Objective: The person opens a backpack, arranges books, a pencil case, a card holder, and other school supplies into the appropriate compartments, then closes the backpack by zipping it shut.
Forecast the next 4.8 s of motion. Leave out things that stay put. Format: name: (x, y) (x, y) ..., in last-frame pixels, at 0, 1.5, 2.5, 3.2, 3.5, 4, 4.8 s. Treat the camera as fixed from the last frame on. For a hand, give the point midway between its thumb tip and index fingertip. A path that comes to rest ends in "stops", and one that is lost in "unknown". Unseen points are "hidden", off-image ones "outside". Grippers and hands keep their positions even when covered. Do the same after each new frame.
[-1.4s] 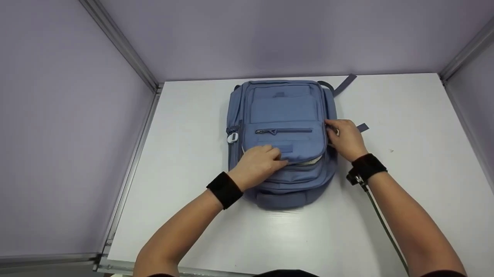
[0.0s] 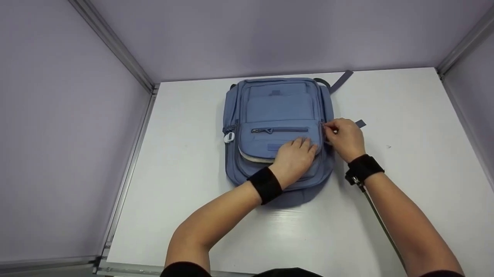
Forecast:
left hand: (312, 148) (311, 149) (307, 150) (291, 153) stops
right hand: (324, 126) (327, 148) (325, 157) (325, 160) (319, 165) (309, 169) (299, 169)

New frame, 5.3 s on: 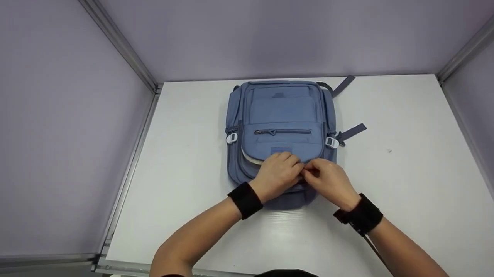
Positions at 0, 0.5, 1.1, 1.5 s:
left hand: (302, 168) (297, 164) (283, 165) (268, 165)
right hand: (304, 171) (309, 162) stops

